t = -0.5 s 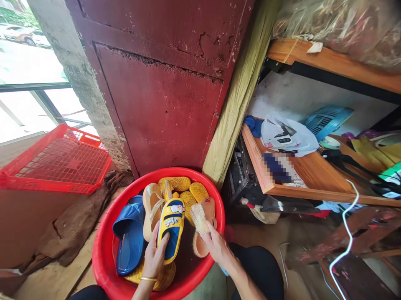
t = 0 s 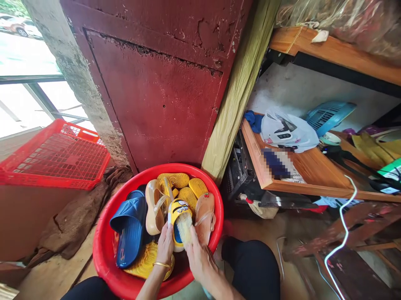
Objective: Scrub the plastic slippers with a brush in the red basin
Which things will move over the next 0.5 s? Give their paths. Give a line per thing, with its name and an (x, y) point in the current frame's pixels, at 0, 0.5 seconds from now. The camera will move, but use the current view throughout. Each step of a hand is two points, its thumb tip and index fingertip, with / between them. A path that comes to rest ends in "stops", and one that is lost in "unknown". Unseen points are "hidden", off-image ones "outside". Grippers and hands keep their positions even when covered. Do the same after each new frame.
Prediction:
scrub brush with blue handle: (185, 227) (190, 237)
right hand: (186, 250)/(189, 226) (194, 260)/(192, 238)

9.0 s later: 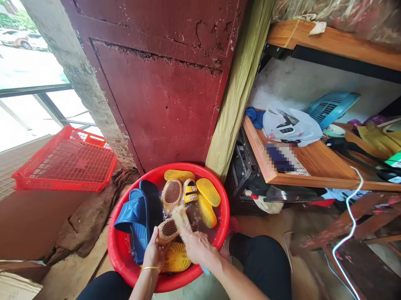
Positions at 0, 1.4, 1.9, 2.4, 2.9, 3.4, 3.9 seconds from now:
scrub brush with blue handle: (182, 222) (184, 236) (184, 237) (196, 226) (198, 215) (192, 217) (195, 214)
beige sandal with brown tread: (172, 227) (189, 222) (188, 223) (184, 235) (183, 229) (181, 225) hidden
left hand: (160, 230)/(165, 224) (191, 249)/(188, 246) (185, 247)/(186, 238) (186, 246)/(184, 235) (183, 239)/(182, 230) (189, 241)/(188, 229) unknown
right hand: (190, 245)/(183, 231) (200, 262)/(190, 250) (199, 261)/(189, 249) (205, 247)/(198, 234) (204, 234)/(199, 225) (200, 236)/(192, 226) (202, 234)/(196, 222)

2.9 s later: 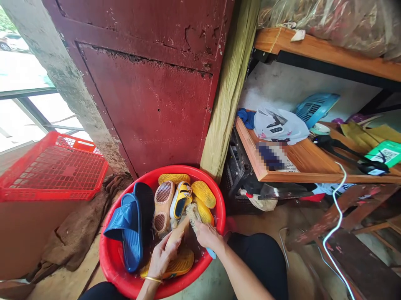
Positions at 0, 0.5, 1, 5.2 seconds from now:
beige sandal with brown tread: (179, 232) (178, 228) hidden (176, 199)
yellow slipper with green dinosaur: (204, 212) (204, 212) (204, 212) (193, 226)

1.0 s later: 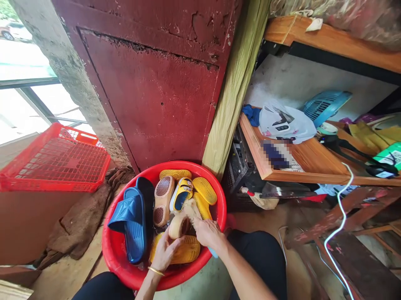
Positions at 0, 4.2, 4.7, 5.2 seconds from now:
scrub brush with blue handle: (192, 212) hidden (168, 222) (166, 228)
yellow slipper with green dinosaur: (203, 207) (193, 222) (175, 237) (170, 239)

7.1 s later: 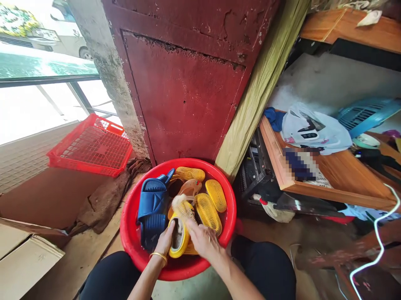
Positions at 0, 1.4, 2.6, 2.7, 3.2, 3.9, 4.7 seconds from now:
scrub brush with blue handle: (182, 208) (197, 208) (187, 227) (196, 213) (191, 225) (203, 212) (203, 212)
right hand: (193, 235)/(188, 221) (202, 226)/(198, 217) (197, 250)/(191, 236) (202, 232)/(198, 222) (203, 249)/(197, 236) (205, 230)/(204, 218) (206, 230)/(205, 217)

